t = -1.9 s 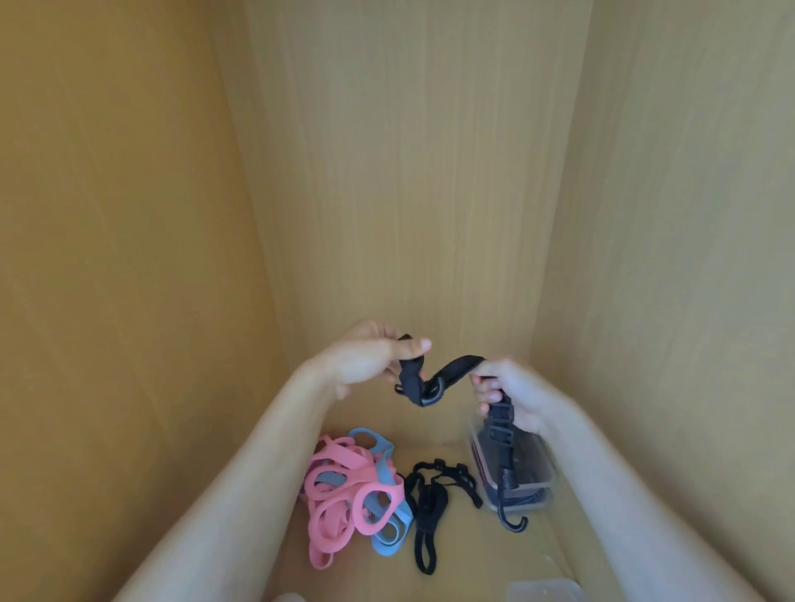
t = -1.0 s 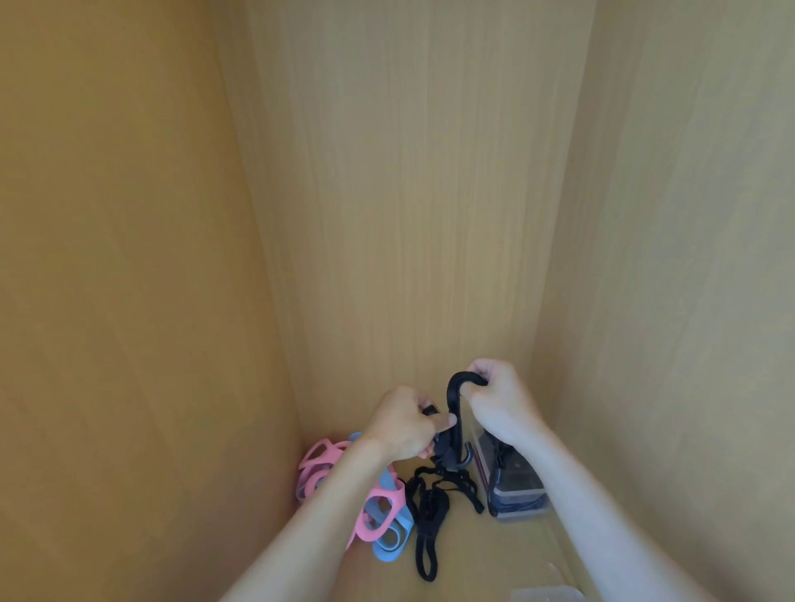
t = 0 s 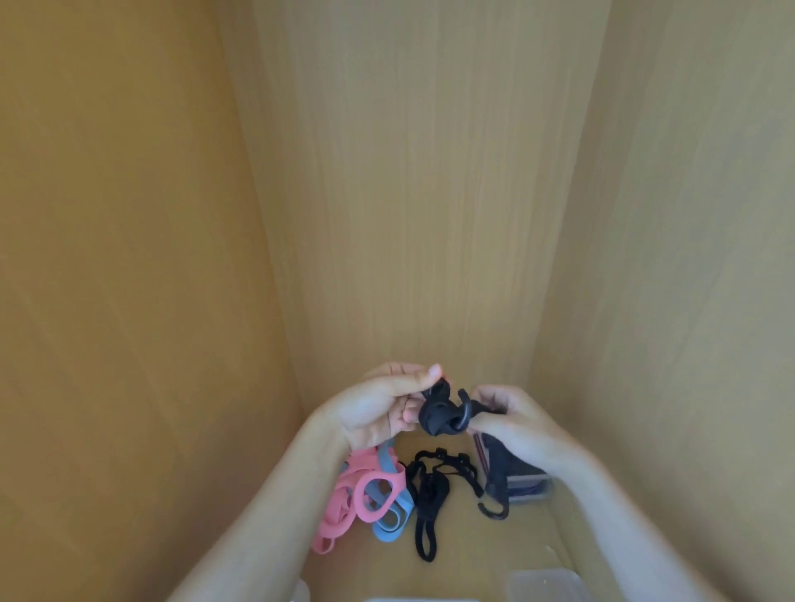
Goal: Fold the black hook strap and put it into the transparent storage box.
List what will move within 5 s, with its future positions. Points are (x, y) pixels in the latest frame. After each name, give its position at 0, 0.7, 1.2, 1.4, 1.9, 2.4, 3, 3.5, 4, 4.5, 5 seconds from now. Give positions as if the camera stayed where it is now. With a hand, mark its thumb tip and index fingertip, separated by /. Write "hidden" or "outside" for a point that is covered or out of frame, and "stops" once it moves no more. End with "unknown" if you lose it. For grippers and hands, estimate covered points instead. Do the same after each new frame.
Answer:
black hook strap: (447, 415) (449, 411) (452, 378) (457, 393) (464, 472) (450, 491) (443, 423) (451, 415) (443, 444) (426, 498) (419, 555)
left hand: (449, 374)/(444, 398) (433, 390)/(428, 401) (415, 359)/(416, 366) (430, 363)/(447, 376) (471, 431)/(463, 449) (446, 457)/(420, 476) (422, 440)/(432, 439) (435, 431)/(456, 425) (430, 455)/(452, 454) (418, 513)/(438, 512) (391, 575)/(420, 572)
right hand: (457, 423)/(462, 429) (458, 424)/(446, 385) (451, 416)/(455, 424) (450, 439)/(461, 441) (482, 443)/(481, 451) (476, 460)/(456, 452) (429, 471)/(414, 436) (458, 452)/(479, 417) (461, 464)/(455, 437) (418, 550)/(446, 463) outside/(417, 522)

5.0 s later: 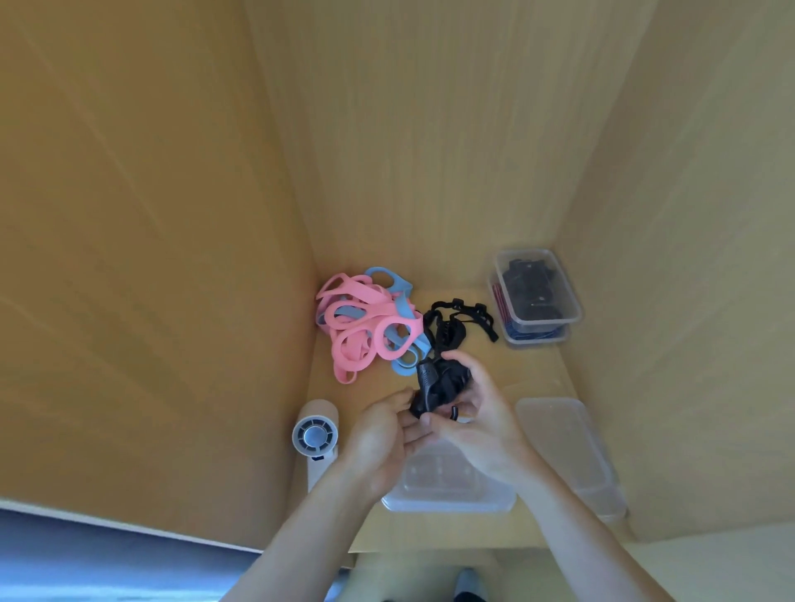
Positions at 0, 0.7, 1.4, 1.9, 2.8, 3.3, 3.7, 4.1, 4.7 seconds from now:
black hook strap: (440, 382) (434, 448) (421, 470) (415, 471) (410, 473) (411, 471) (410, 468) (404, 475) (406, 463)
left hand: (412, 398)/(439, 396) (416, 521)/(400, 406) (427, 534)/(415, 441) (426, 533)/(423, 450) (406, 501)/(401, 445) (392, 504)/(397, 449) (406, 496)/(397, 450) (400, 501)/(399, 452) (408, 497)/(404, 439)
right hand: (423, 419)/(439, 355) (435, 476)/(427, 426) (407, 493)/(421, 450) (402, 495)/(413, 442) (415, 477)/(411, 442) (422, 475)/(416, 441) (414, 473)/(414, 450) (413, 477)/(400, 451) (413, 476)/(406, 440)

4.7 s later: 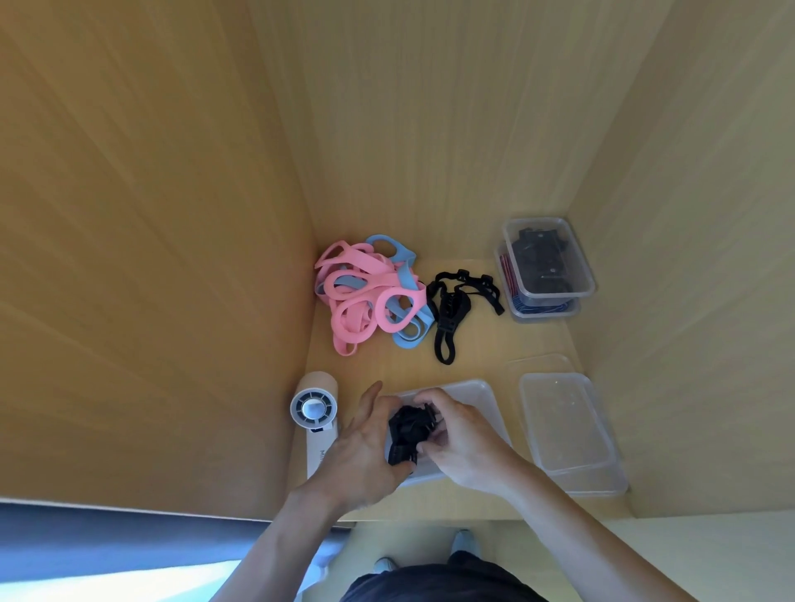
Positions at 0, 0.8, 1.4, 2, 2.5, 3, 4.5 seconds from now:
black hook strap: (452, 305) (452, 303) (462, 292) (471, 258) (485, 226) (474, 249) (480, 254)
open transparent storage box: (446, 431) (447, 425) (455, 409) stops
bunch of pink and blue resistance bands: (370, 292) (370, 292) (370, 292) (370, 292) (368, 291) (366, 287) (411, 267)
left hand: (413, 461)/(410, 407) (408, 430)/(403, 385) (399, 398)/(400, 363) (419, 334)/(415, 305) (451, 304)/(425, 261) (425, 298)/(415, 262) (445, 262)/(460, 251)
right hand: (418, 442)/(411, 407) (439, 327)/(445, 320) (460, 299)/(458, 302) (478, 250)/(483, 251) (498, 222)/(496, 218) (487, 253)/(486, 250) (464, 278)/(471, 253)

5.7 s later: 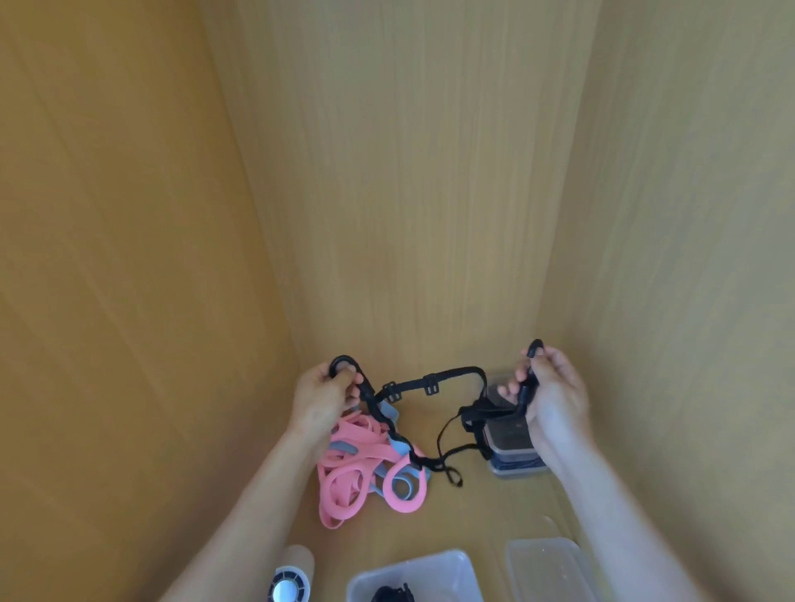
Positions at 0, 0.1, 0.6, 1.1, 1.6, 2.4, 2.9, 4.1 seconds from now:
black hook strap: (435, 416) (435, 427) (432, 447) (426, 424) (423, 420) (427, 446) (427, 421) (447, 450)
left hand: (350, 373)/(357, 371) (341, 368)/(347, 366) (314, 351)/(321, 347) (308, 348)/(320, 344) (294, 349)/(309, 341) (433, 384)/(444, 398) (414, 353)/(423, 355) (421, 426)/(421, 427)
right hand: (534, 357)/(525, 358) (541, 363)/(531, 360) (562, 364)/(548, 358) (546, 387)/(532, 377) (552, 381)/(545, 369) (444, 379)/(438, 370) (425, 399)/(428, 395) (429, 437)/(421, 419)

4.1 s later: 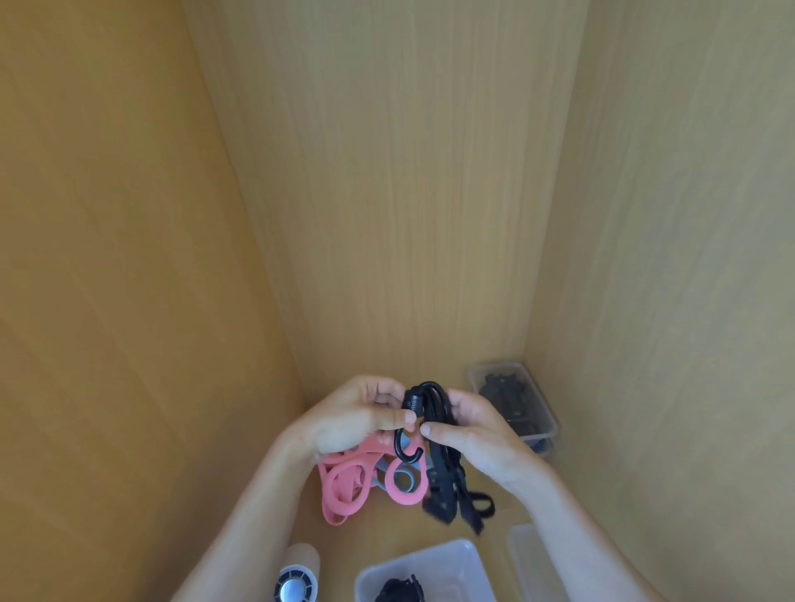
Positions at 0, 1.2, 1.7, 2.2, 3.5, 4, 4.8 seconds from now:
black hook strap: (439, 441) (445, 411) (452, 432) (433, 449) (429, 431) (432, 476) (422, 416)
left hand: (412, 418)/(412, 419) (412, 382)/(417, 398) (427, 408)/(436, 424) (420, 437)/(407, 450) (406, 391)/(424, 407) (432, 450)/(421, 456) (400, 407)/(402, 422)
right hand: (421, 428)/(412, 411) (424, 420)/(436, 400) (439, 461)/(438, 424) (463, 436)/(461, 425) (438, 459)/(461, 438) (448, 466)/(456, 449) (417, 452)/(418, 441)

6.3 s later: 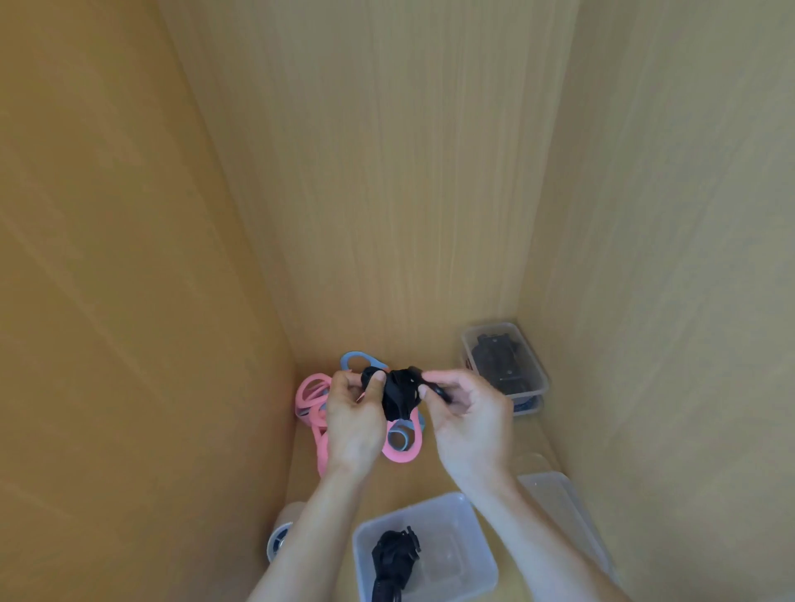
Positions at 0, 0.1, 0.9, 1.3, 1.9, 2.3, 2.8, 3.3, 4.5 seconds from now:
black hook strap: (399, 390) (397, 391) (410, 399) (411, 399) (406, 431) (415, 480) (433, 486) (443, 519) (427, 539)
left hand: (376, 373)/(375, 386) (373, 375)/(370, 387) (393, 383)/(400, 396) (394, 382)/(409, 386) (392, 422)/(406, 420) (404, 452)/(411, 456) (434, 503)/(418, 458) (426, 550)/(430, 497) (422, 566)/(419, 518)
right hand: (421, 390)/(421, 378) (414, 394)/(414, 380) (422, 395)/(425, 372) (413, 422)/(422, 370) (401, 462)/(407, 394) (418, 507)/(406, 437) (432, 520)/(433, 457) (443, 551)/(436, 488) (419, 548)/(438, 529)

